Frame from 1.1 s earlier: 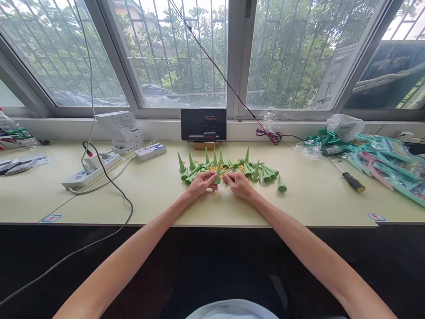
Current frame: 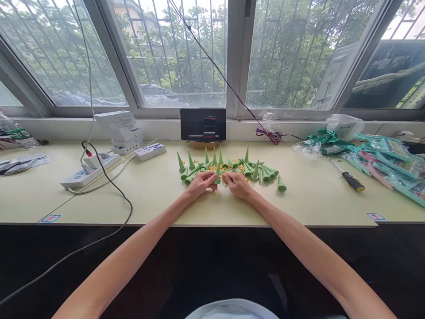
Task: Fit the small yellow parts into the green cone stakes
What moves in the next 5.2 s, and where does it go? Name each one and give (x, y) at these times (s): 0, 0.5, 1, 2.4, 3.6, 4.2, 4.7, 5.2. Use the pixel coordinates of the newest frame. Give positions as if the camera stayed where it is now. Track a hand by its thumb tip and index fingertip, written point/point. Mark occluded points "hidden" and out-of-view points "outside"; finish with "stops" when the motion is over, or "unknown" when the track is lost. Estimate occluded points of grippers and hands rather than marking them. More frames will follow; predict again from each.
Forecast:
right hand: (223, 175)/(228, 184) (222, 176)/(226, 184) (221, 177)/(219, 171) (221, 171)/(226, 183) (223, 174)/(228, 184) (223, 176)/(230, 181) (222, 174)/(222, 180) (221, 173)/(227, 184)

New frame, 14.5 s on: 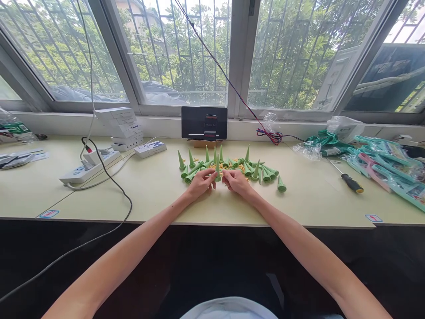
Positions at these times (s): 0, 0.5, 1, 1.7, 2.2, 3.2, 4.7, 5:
green cone stake: (218, 172) (217, 173) (218, 173) (216, 171) (215, 171) (216, 172) (219, 189) (219, 188)
left hand: (218, 174)/(220, 176) (217, 172)/(218, 179) (219, 175)/(219, 179) (218, 173)/(221, 173) (220, 176)/(221, 179) (221, 178)/(220, 181) (222, 183)/(222, 182) (222, 182)/(223, 182)
right hand: (222, 170)/(225, 182) (222, 174)/(225, 182) (223, 172)/(227, 183) (221, 175)/(221, 174) (218, 180)/(218, 182) (220, 179)/(223, 185) (235, 172)/(232, 171) (235, 171)/(232, 172)

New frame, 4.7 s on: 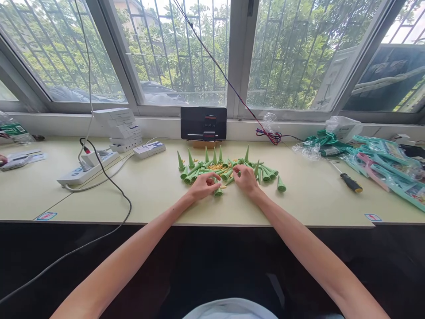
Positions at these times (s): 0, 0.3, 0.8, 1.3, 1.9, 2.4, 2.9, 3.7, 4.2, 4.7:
left hand: (222, 184)/(221, 182) (222, 183)/(223, 182) (221, 179)/(223, 181) (216, 173)/(216, 180) (216, 174)/(215, 182) (217, 175)/(216, 182) (217, 175)/(215, 183) (222, 180)/(221, 182) (220, 178)/(219, 182) (220, 177)/(219, 183)
right hand: (235, 172)/(232, 171) (235, 171)/(231, 172) (235, 170)/(232, 172) (226, 165)/(224, 165) (220, 168)/(216, 169) (222, 169)/(218, 169) (222, 168)/(218, 169) (223, 171)/(226, 175) (222, 176)/(224, 179) (227, 170)/(230, 179)

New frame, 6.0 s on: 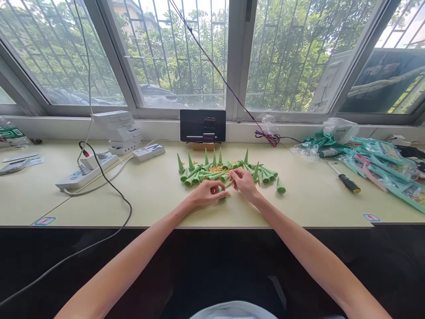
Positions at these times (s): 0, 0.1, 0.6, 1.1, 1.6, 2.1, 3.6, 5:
green cone stake: (222, 193) (222, 194) (218, 189) (209, 174) (209, 168) (209, 166) (212, 173) (212, 176)
left hand: (227, 193)/(226, 193) (227, 192)/(225, 193) (222, 182)/(222, 183) (217, 175)/(216, 171) (216, 175)/(212, 165) (217, 174)/(216, 172) (219, 177)/(218, 179) (219, 177)/(218, 181)
right hand: (229, 171)/(230, 176) (229, 170)/(230, 176) (231, 169)/(232, 173) (231, 168)/(232, 170) (229, 171)/(230, 172) (228, 172)/(227, 172) (225, 176)/(227, 176) (221, 181)/(222, 181)

